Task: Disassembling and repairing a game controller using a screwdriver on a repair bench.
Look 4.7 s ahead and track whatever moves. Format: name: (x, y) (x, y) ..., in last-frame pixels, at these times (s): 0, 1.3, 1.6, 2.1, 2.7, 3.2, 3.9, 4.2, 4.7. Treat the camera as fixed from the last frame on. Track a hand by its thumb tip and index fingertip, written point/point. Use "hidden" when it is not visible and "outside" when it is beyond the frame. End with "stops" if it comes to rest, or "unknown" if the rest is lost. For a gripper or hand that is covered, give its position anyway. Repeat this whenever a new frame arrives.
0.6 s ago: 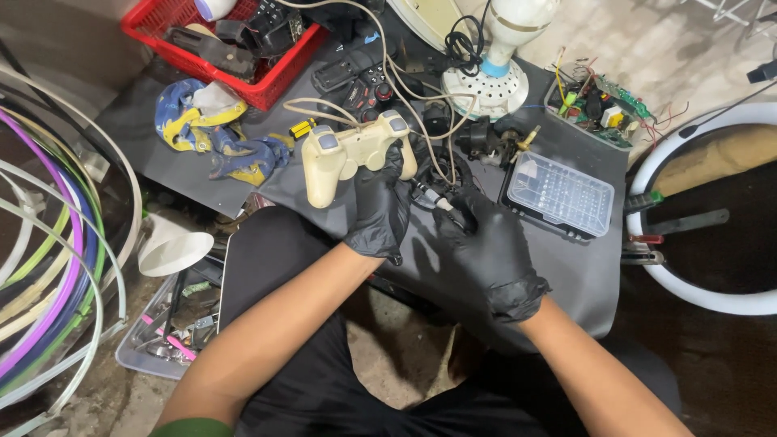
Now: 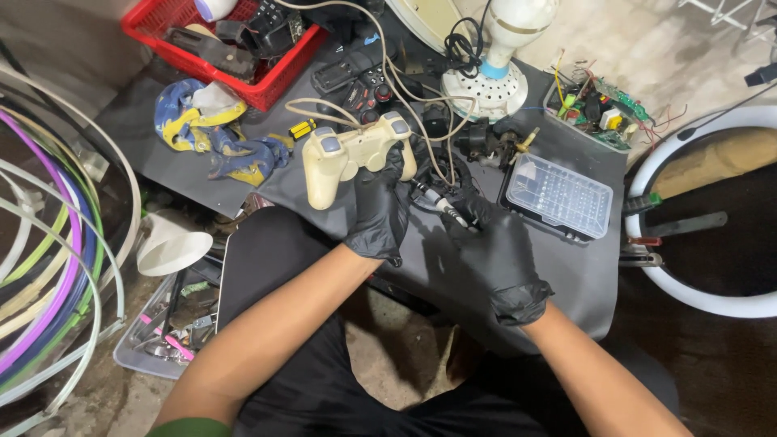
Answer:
cream wired game controller: (358, 149) (358, 146) (356, 140) (363, 144) (343, 122) (393, 133) (404, 139) (367, 118) (360, 121)
silver and black screwdriver: (447, 208) (435, 212) (434, 210) (435, 209) (463, 197) (501, 156) (490, 149) (473, 168) (454, 200)
left hand: (396, 143)/(377, 129) (392, 139)/(383, 129) (391, 134)/(378, 122) (394, 138)/(380, 127) (381, 114)/(378, 104) (438, 145)/(435, 133) (444, 162)/(444, 148) (418, 139)/(413, 127) (399, 148)/(391, 116)
right hand: (439, 213)/(446, 203) (435, 226)/(434, 212) (438, 215)/(440, 200) (437, 206)/(437, 212) (458, 206)/(457, 205) (476, 164)/(483, 187) (482, 173)/(480, 171) (470, 184)/(470, 161) (467, 223)/(456, 195)

